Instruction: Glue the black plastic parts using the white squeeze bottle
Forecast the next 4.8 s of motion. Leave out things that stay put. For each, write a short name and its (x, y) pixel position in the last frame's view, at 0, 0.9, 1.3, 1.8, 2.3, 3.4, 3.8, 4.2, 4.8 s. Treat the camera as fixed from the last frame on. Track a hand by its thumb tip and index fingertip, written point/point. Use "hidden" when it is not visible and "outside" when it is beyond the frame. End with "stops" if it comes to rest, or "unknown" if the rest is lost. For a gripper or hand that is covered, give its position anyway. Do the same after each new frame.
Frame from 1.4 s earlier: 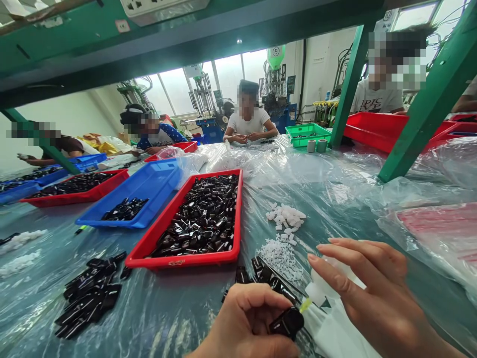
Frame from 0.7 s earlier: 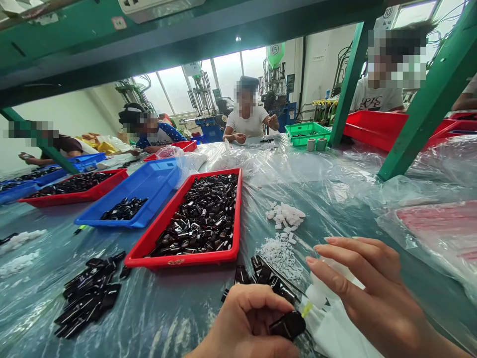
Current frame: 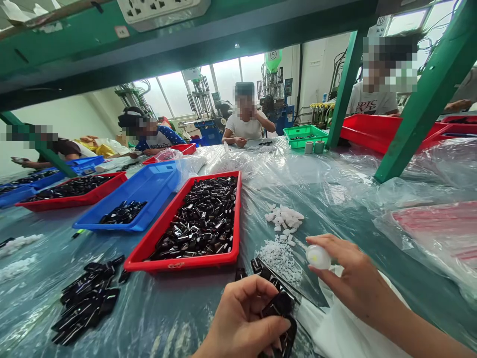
glossy black plastic part: (277, 306) (271, 293) (274, 297) (285, 321) (286, 325) (268, 318) (128, 315) (126, 306) (126, 306)
left hand: (295, 323)/(279, 307) (290, 301)/(271, 293) (291, 309)/(274, 296) (306, 339)/(287, 319) (303, 345)/(286, 324) (270, 338)/(271, 327) (130, 314)/(133, 299) (261, 337)/(265, 342) (293, 347)/(287, 340)
right hand: (317, 259)/(304, 245) (320, 333)/(323, 357) (314, 341)/outside (298, 304)/(308, 319) (298, 315)/(303, 325) unknown

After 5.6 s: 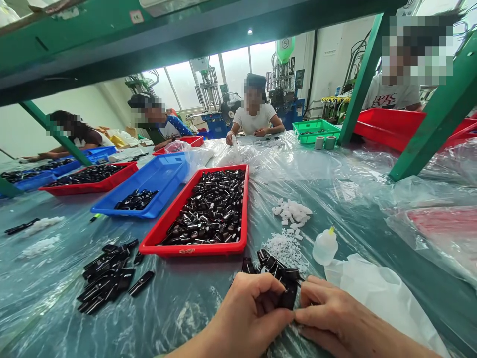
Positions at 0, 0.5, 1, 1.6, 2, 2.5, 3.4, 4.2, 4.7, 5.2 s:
white squeeze bottle with yellow nozzle: (325, 247) (325, 247) (324, 268) (324, 270) (323, 279) (323, 283) (325, 288) (327, 289) (328, 286) (325, 282)
glossy black plastic part: (287, 297) (287, 292) (289, 307) (291, 311) (295, 316) (296, 318) (299, 322) (301, 326) (298, 323) (293, 317)
left hand: (289, 317)/(289, 314) (294, 310)/(288, 300) (296, 331)/(289, 318) (308, 337)/(292, 320) (312, 346)/(297, 327) (312, 346)/(301, 325) (315, 354)/(308, 337) (318, 351)/(310, 337) (304, 313)/(313, 334) outside/(298, 312)
right hand: (302, 319)/(311, 349) (316, 250)/(326, 219) (333, 261)/(308, 247) (336, 257)/(308, 252) (339, 273)/(306, 263) (344, 275)/(310, 266) (348, 283)/(312, 270) (348, 286)/(310, 274) (356, 284)/(313, 269) (353, 276)/(315, 263)

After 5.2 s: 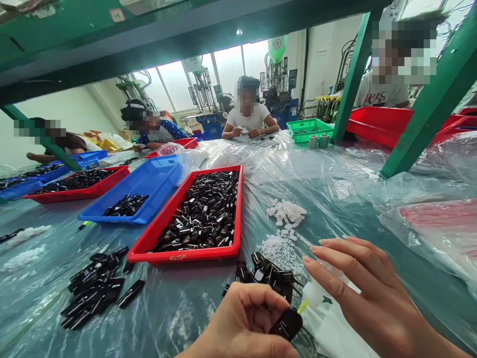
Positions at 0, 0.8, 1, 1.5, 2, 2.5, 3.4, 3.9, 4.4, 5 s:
white squeeze bottle with yellow nozzle: (318, 286) (320, 293) (321, 295) (321, 296) (319, 275) (320, 244) stops
glossy black plastic part: (286, 325) (288, 330) (289, 332) (290, 334) (281, 316) (272, 304) (280, 310) (282, 312) (278, 313) (153, 303)
left hand: outside/(292, 319) outside/(297, 326) outside/(298, 332) outside/(298, 334) (300, 346)/(284, 314) (292, 317)/(273, 303) (297, 328)/(283, 313) (296, 331)/(284, 315) (292, 330)/(280, 315) (159, 303)/(159, 304)
right hand: (346, 279)/(307, 267) (348, 289)/(309, 273) (351, 294)/(309, 275) (352, 297)/(310, 278) (333, 263)/(306, 256) (311, 248)/(313, 224) (305, 295)/(300, 306) (306, 308)/(291, 306) (303, 316)/(285, 304) (301, 307)/(286, 296)

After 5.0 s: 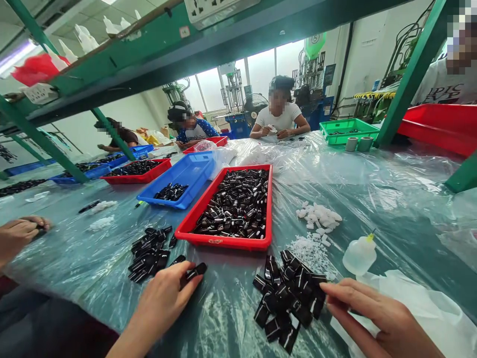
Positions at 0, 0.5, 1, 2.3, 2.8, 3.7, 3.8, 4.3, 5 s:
white squeeze bottle with yellow nozzle: (360, 256) (360, 256) (360, 256) (360, 256) (360, 256) (357, 275) (357, 274) (359, 279) (360, 286)
glossy black plastic part: (195, 271) (191, 263) stops
glossy black plastic part: hidden hidden (317, 313) (307, 293) (305, 286) (321, 308) (322, 311) (324, 313) (326, 319)
left hand: (199, 272)/(198, 274) (291, 311)/(298, 315) (311, 309)/(308, 318) (318, 281)/(312, 300) (304, 264)/(309, 287) (336, 333)/(336, 329) (334, 334)/(336, 328) (341, 336)/(342, 339) (342, 344)/(345, 349)
right hand: (335, 306)/(319, 291) (331, 310)/(320, 312) (325, 317)/(318, 326) (327, 324)/(332, 355) (379, 257)/(394, 235) (383, 264)/(342, 248) (380, 262)/(341, 248) (380, 268)/(343, 255) (385, 276)/(345, 262)

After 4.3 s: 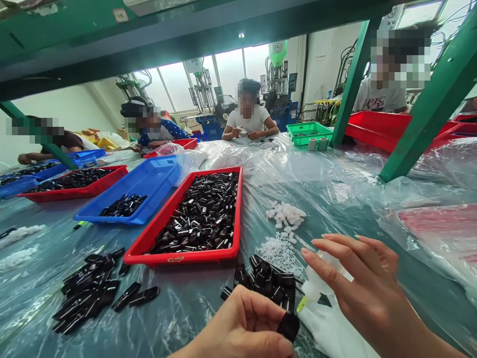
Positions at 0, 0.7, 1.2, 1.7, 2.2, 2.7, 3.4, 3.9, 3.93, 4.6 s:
white squeeze bottle with yellow nozzle: (319, 279) (320, 287) (323, 291) (323, 290) (320, 287) (319, 288) (321, 293) stops
glossy black plastic part: (288, 326) (291, 331) (294, 335) (293, 333) (284, 332) (282, 328) (285, 332) stops
left hand: (302, 352)/(306, 350) outside outside (307, 357)/(311, 357) outside/(289, 318) outside/(285, 329) outside/(288, 340) outside/(289, 343) outside/(289, 344) outside/(289, 339)
right hand: (334, 266)/(304, 258) (339, 274)/(306, 265) (342, 278)/(307, 269) (342, 279)/(308, 271) (340, 275)/(309, 267) (340, 276)/(308, 264) (343, 280)/(309, 269) (343, 278)/(310, 269) (343, 278)/(310, 269) (340, 279)/(309, 267)

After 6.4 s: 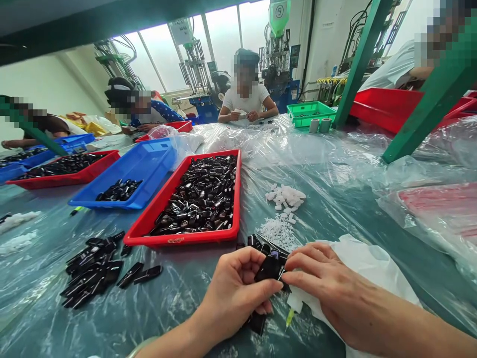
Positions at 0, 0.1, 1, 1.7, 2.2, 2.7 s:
white squeeze bottle with yellow nozzle: (300, 296) (299, 294) (313, 227) stops
glossy black plastic part: (270, 268) (268, 269) (264, 268) (264, 265) (265, 271) (280, 290)
left hand: (287, 284)/(270, 272) (286, 283)/(269, 272) (285, 281)/(268, 271) (282, 277)/(267, 268) (281, 276)/(269, 272) (299, 305)/(281, 291)
right hand: (330, 298)/(286, 296) (323, 286)/(285, 288) (305, 236)/(306, 219) (317, 233)/(330, 204) unknown

